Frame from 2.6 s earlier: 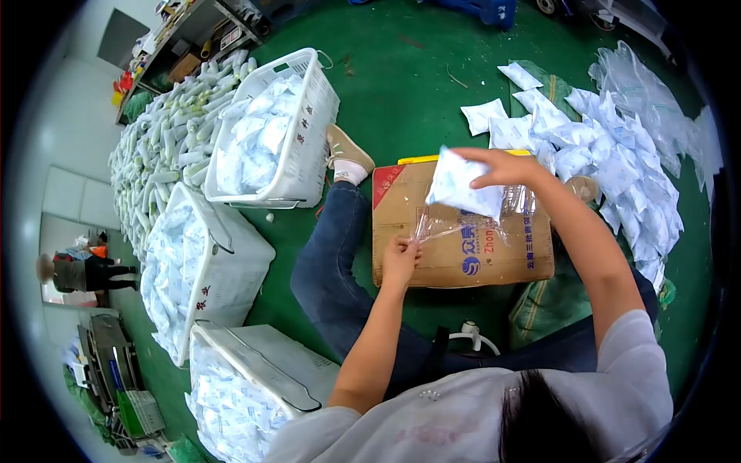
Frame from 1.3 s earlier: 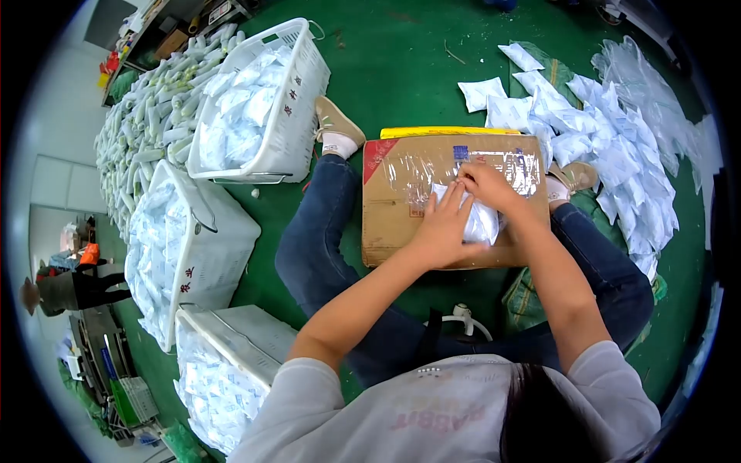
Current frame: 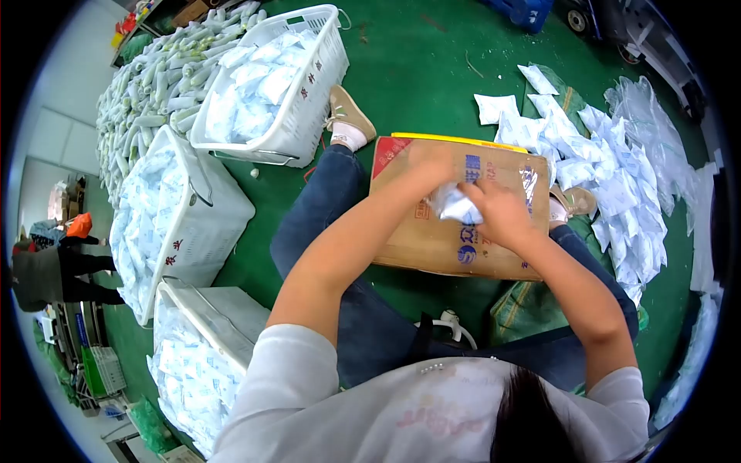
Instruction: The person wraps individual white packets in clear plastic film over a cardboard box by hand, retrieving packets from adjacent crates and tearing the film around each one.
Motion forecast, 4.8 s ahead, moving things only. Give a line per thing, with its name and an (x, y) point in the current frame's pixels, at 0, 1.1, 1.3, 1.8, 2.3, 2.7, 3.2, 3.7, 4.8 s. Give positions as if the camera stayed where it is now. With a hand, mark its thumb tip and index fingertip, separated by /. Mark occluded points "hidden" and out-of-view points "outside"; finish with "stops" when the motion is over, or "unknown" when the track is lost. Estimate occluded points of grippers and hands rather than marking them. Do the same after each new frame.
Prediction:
white packet: (459, 205) (509, 303) (463, 249) (364, 138) hidden hidden hidden hidden hidden
white packet: hidden hidden hidden hidden (568, 177) (491, 176) (479, 187) (473, 238) (470, 212)
clear plastic film sheet: (463, 185) (471, 197) (471, 197) (471, 197) (471, 197) (468, 211) (465, 213) (466, 201) (459, 177)
left hand: (459, 175)/(448, 162) (507, 312)/(495, 264) (443, 238)/(437, 226) (334, 140)/(340, 133) (406, 234)/(415, 206) (411, 243)/(414, 237) (409, 228)/(411, 223) (413, 279)/(409, 273) (461, 190)/(446, 157)
right hand: (481, 217)/(464, 187) (511, 333)/(508, 301) (537, 230)/(535, 196) (555, 159)/(561, 153) (577, 177)/(583, 185) (525, 172)/(524, 162) (508, 261)/(511, 249) (544, 275)/(546, 272) (477, 204)/(478, 186)

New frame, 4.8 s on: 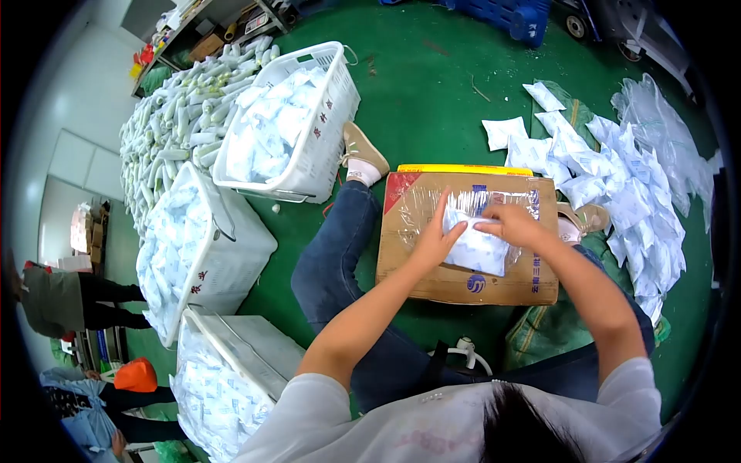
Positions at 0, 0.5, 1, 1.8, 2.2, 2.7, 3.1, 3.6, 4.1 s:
white packet: (476, 243) (468, 228) (457, 375) (547, 363) (457, 257) hidden hidden hidden hidden
white packet: hidden hidden hidden hidden hidden (523, 154) (554, 152) (471, 225) (472, 228)
clear plastic film sheet: (465, 208) (478, 208) (478, 231) (480, 228) (480, 228) (480, 228) (480, 228) (472, 236) (475, 247)
left hand: (465, 222)/(450, 191) (463, 202)/(462, 181) (492, 259)/(508, 236) (541, 365)/(542, 314) (421, 265)/(437, 254) (254, 132)/(271, 132) (406, 273)/(422, 247) (420, 282)/(426, 275) (416, 280)/(419, 273)
right hand: (482, 235)/(484, 216) (490, 236)/(473, 213) (471, 389)/(452, 361) (536, 382)/(552, 353) (497, 245)/(473, 237) (523, 144)/(529, 136) (555, 154)/(563, 137) (462, 261)/(462, 215) (526, 274)/(531, 273)

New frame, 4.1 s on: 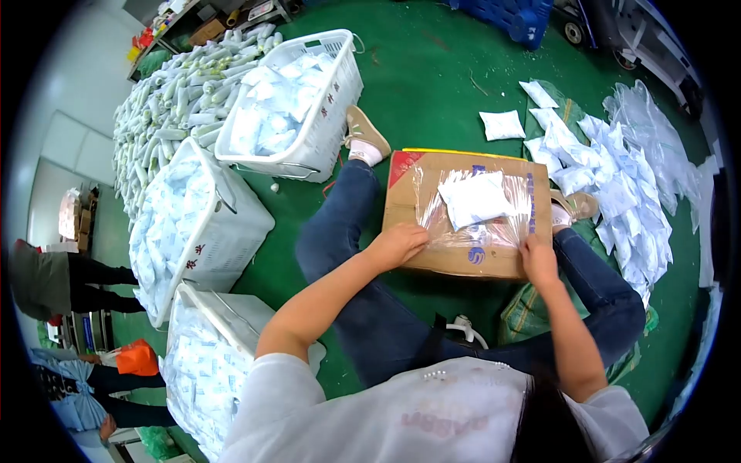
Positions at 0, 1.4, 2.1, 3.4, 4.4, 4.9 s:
white packet: (475, 199) (451, 233) (449, 220) (443, 221) (482, 219) (470, 240)
clear plastic film sheet: (475, 222) (455, 193) (448, 187) (442, 181) (477, 187) (483, 192)
left hand: (421, 248)/(424, 241) (433, 224)/(433, 212) (446, 264)/(451, 254) unknown
right hand: (523, 247)/(527, 247) (476, 250)/(458, 225) (478, 234)/(459, 196) (472, 237)/(460, 200) (486, 237)/(475, 205) (486, 259)/(480, 235)

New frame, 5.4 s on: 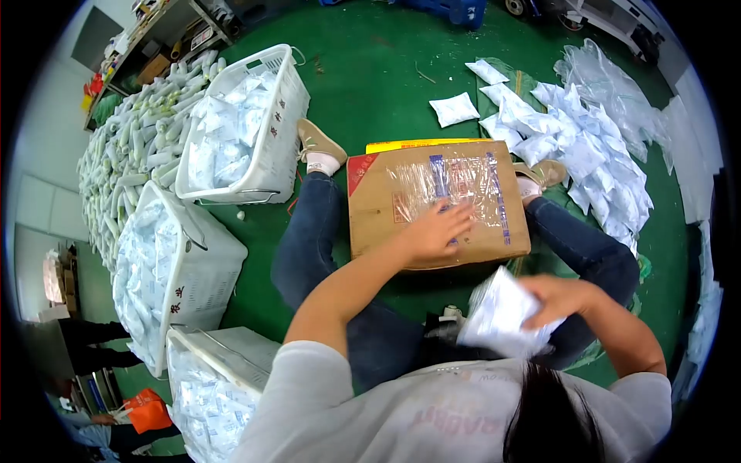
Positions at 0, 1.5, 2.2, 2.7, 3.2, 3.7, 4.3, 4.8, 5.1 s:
white packet: (505, 317) (451, 210) (456, 232) (454, 289) (463, 307) (468, 328) (454, 337) (450, 284) (430, 175)
clear plastic film scrap: hidden hidden hidden hidden (490, 259) (512, 348) (572, 318) (608, 295) hidden
left hand: (456, 247)/(473, 220) (414, 211)/(439, 209) (458, 264)/(425, 232) (442, 287)/(455, 266) (458, 329)/(455, 264) (443, 325)/(464, 301) (438, 315)/(428, 314) (419, 264)/(433, 260) (409, 168)/(408, 169)
right hand: (524, 333)/(500, 302) (484, 199)/(455, 198) (495, 218)/(479, 195) (467, 253)/(457, 248) (507, 221)/(498, 234) (518, 310)/(514, 319) (470, 369)/(480, 354) (637, 308)/(635, 302) (640, 278)/(650, 266)

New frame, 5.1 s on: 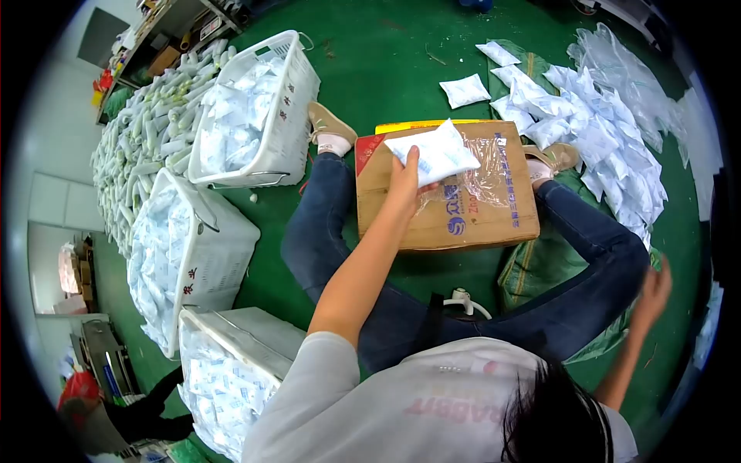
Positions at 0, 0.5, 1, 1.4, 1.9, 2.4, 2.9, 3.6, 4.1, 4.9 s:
white packet: (434, 154) (448, 158) (446, 171) (454, 215) (457, 209) (456, 189) (445, 180) (457, 272) (552, 282) (461, 220)
clear plastic film sheet: (465, 185) (453, 179) (455, 192) (441, 174) (442, 176) (437, 163) (445, 163) (444, 188) (446, 176) (446, 176)
left hand: (413, 147)/(414, 149) (427, 214)/(418, 206) (389, 212)/(384, 207) (437, 216)/(439, 208) (451, 197)/(442, 191) (428, 188)/(419, 162) (428, 159)/(414, 164) (465, 193)/(477, 171) (441, 249)/(452, 232) (434, 201)/(431, 188)
right hand: (651, 271)/(661, 259) (504, 191)/(508, 189) (528, 196)/(530, 194) (460, 199)/(459, 195) (473, 205)/(472, 180) (458, 185)/(444, 181) (456, 194)/(436, 159) (473, 291)/(455, 274) (559, 287)/(549, 272) (481, 228)/(509, 185)

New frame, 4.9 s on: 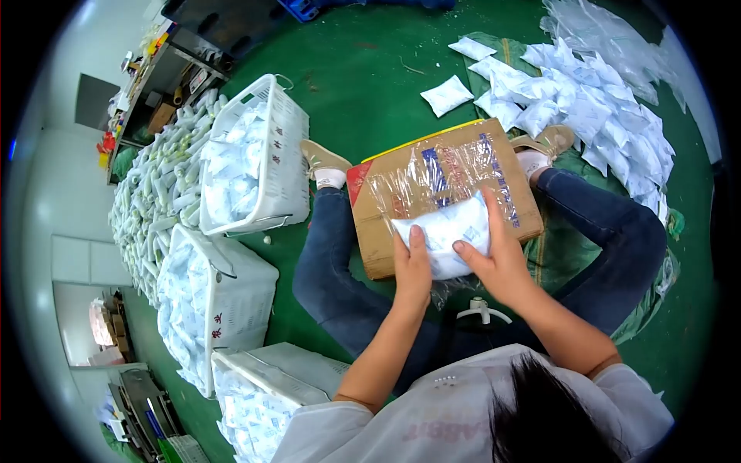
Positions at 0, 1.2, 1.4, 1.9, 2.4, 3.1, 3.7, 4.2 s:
white packet: (445, 238) (395, 211) (263, 163) hidden hidden hidden hidden hidden
white packet: (446, 96) (446, 96) (446, 96) (438, 100) (477, 54) (509, 141) (527, 244) (494, 235)
white slotted basket of packets: (254, 157) (254, 157) (254, 157) (254, 157) (254, 157) (242, 182) (248, 179) (259, 166)
left hand: (412, 225)/(412, 211) (378, 220)/(372, 205) (237, 170)/(243, 170) (237, 123)/(218, 141) (256, 170)/(241, 166) (271, 228)/(267, 227) (276, 225)/(265, 224) (297, 136)/(278, 136)
right hand: (460, 246)/(485, 193) (428, 213)/(416, 182) (453, 91)/(452, 70) (459, 105)/(422, 85) (471, 79)/(479, 37) unknown

